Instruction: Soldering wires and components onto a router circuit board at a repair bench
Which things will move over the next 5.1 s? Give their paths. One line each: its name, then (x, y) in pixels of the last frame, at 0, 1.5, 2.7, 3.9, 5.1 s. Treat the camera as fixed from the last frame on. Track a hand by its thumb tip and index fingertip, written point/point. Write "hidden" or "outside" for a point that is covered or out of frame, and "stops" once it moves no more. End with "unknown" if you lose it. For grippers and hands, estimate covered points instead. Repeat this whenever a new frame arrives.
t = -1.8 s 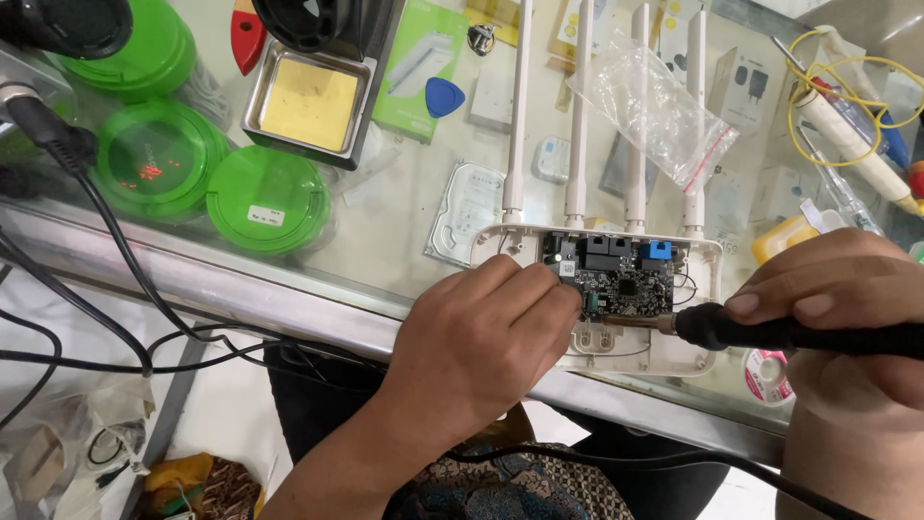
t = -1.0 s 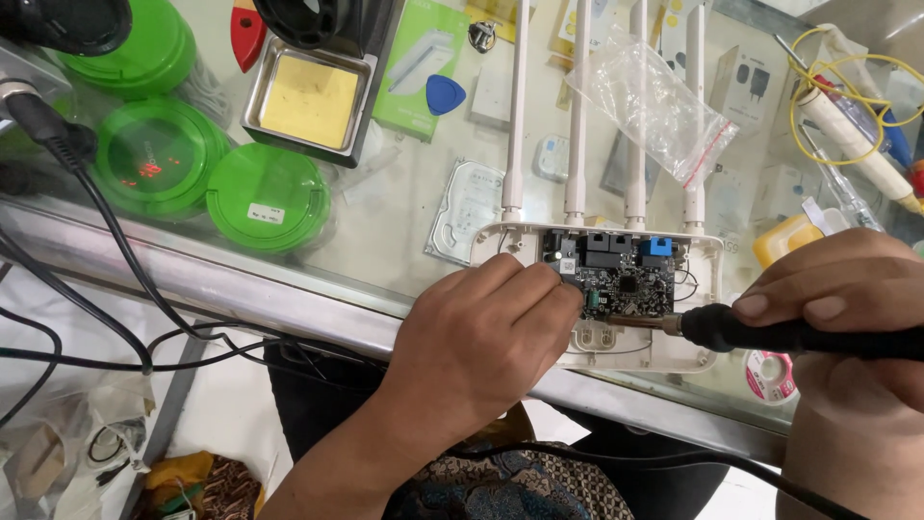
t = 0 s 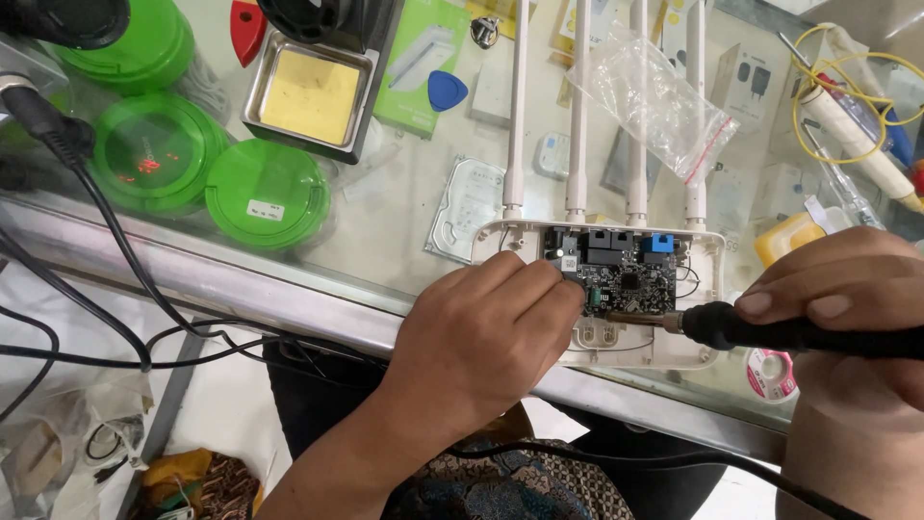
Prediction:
black soldering iron: (791, 334) (791, 335) (790, 335) (791, 340) outside
left hand: (552, 288)/(552, 310) (557, 288)/(553, 312) (550, 289)/(553, 314) (558, 296)/(566, 304) (430, 194)/(428, 179)
right hand: (917, 381)/(824, 313) (905, 358)/(827, 320) (919, 389)/(824, 320) (921, 395)/(824, 322) outside/(834, 273)

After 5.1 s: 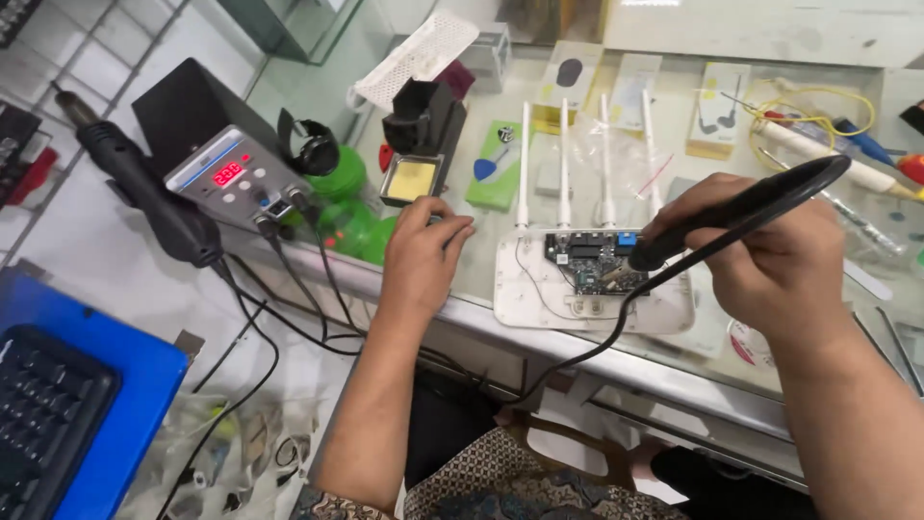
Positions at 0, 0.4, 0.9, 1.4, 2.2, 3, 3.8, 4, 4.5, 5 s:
black soldering iron: (707, 225) (695, 225) (698, 308) (434, 296) (463, 283) (453, 295) stops
left hand: (470, 228)/(470, 220) (446, 225)/(462, 194) (742, 391)/(802, 213) (430, 324)/(440, 294) (472, 283)/(486, 273) (479, 290)/(477, 292) stops
right hand: (689, 219)/(664, 222) (676, 236)/(655, 219) (703, 332)/(686, 282) (890, 144)/(825, 151) (675, 384)/(675, 229) (663, 367)/(667, 234) stops

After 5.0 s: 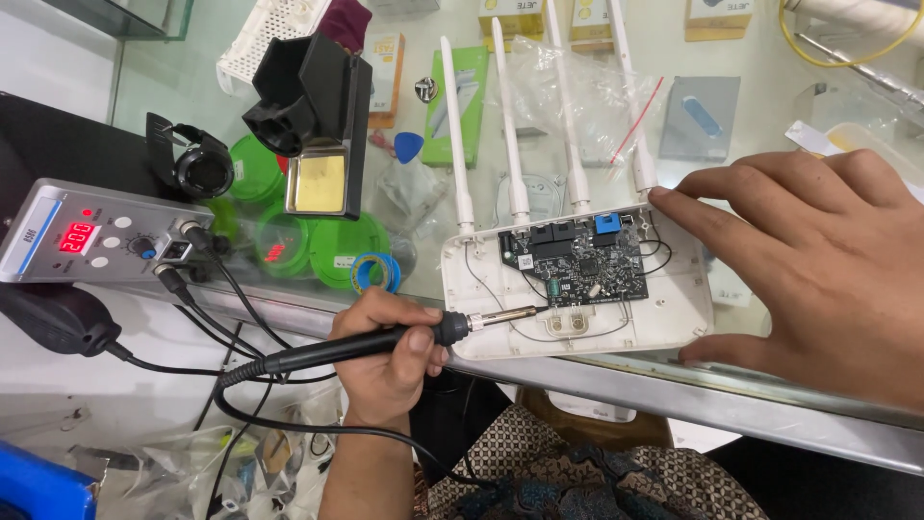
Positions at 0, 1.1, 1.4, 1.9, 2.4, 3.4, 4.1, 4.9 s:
black soldering iron: (396, 338) (434, 388) (448, 389) (452, 383) (448, 386) (450, 383) (429, 381) (368, 277)
opened white router with circuit board and four antennas: (575, 279) (576, 250) (570, 245) (573, 241) (571, 243) stops
left hand: (422, 328)/(428, 319) (458, 371)/(450, 346) (468, 380)/(465, 357) (472, 375)/(469, 349) (469, 375)/(468, 352) (468, 376)/(466, 350) (450, 373)/(447, 345) (439, 259)/(448, 251)
right hand: (682, 364)/(668, 191) (644, 343)/(695, 185) (637, 348)/(693, 181) (640, 345)/(692, 179) (642, 345)/(693, 177) (644, 345)/(692, 180) stops

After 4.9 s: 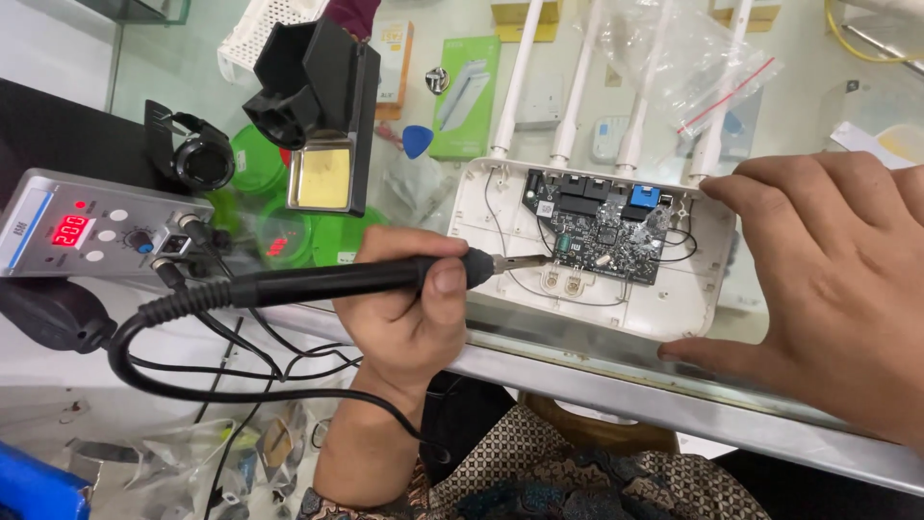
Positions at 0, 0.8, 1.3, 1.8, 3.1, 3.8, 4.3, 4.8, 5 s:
black soldering iron: (375, 277) (380, 282) (376, 283) (385, 294) (401, 185) (410, 174) stops
left hand: (451, 260)/(459, 250) (455, 266)/(464, 256) (453, 269)/(461, 259) (463, 278)/(471, 263) (454, 180)/(468, 205) (466, 175)/(474, 197) (467, 180)/(480, 200) stops

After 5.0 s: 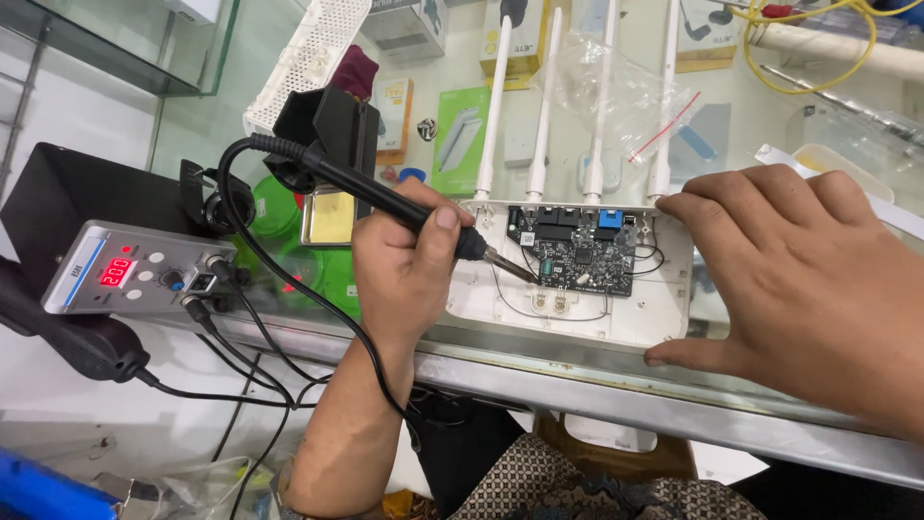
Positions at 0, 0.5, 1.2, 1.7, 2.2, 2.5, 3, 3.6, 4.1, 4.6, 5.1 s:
left hand: (447, 208)/(464, 226) (450, 207)/(465, 224) (448, 210)/(466, 227) (443, 211)/(462, 229) (442, 213)/(462, 231) (443, 212)/(462, 231) (456, 217)/(472, 232) (462, 219)/(478, 235) stops

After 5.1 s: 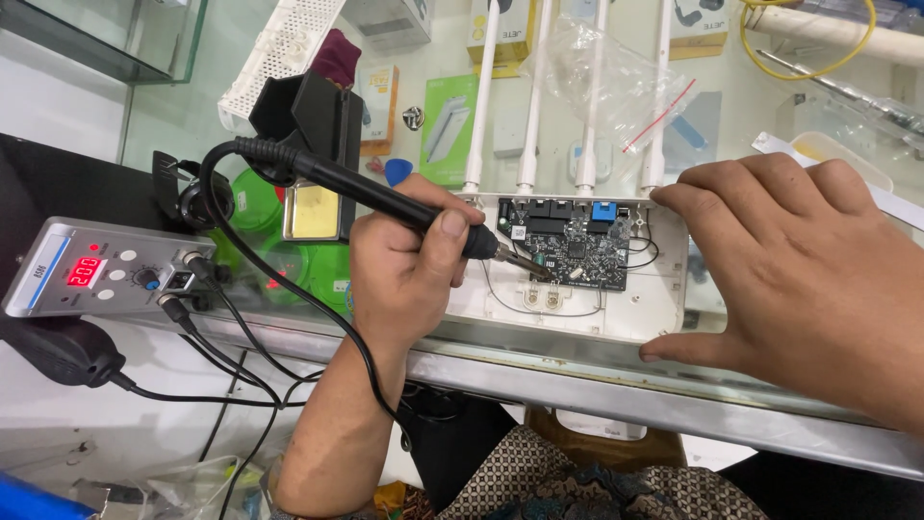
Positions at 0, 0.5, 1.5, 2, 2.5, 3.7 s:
black soldering iron: (403, 207) (406, 207) (404, 208) (400, 208) (402, 209) (454, 451)
opened white router with circuit board and four antennas: (562, 263) (562, 263) (564, 261) (563, 261) (565, 263) (532, 348)
left hand: (457, 212)/(474, 225) (459, 213)/(478, 226) (458, 213)/(475, 226) (454, 215)/(472, 225) (455, 215)/(473, 227) (477, 438)/(472, 434)
right hand: (644, 356)/(670, 191) (645, 353)/(672, 191) (646, 354)/(673, 189) (645, 354)/(675, 191) (646, 354)/(677, 190) outside

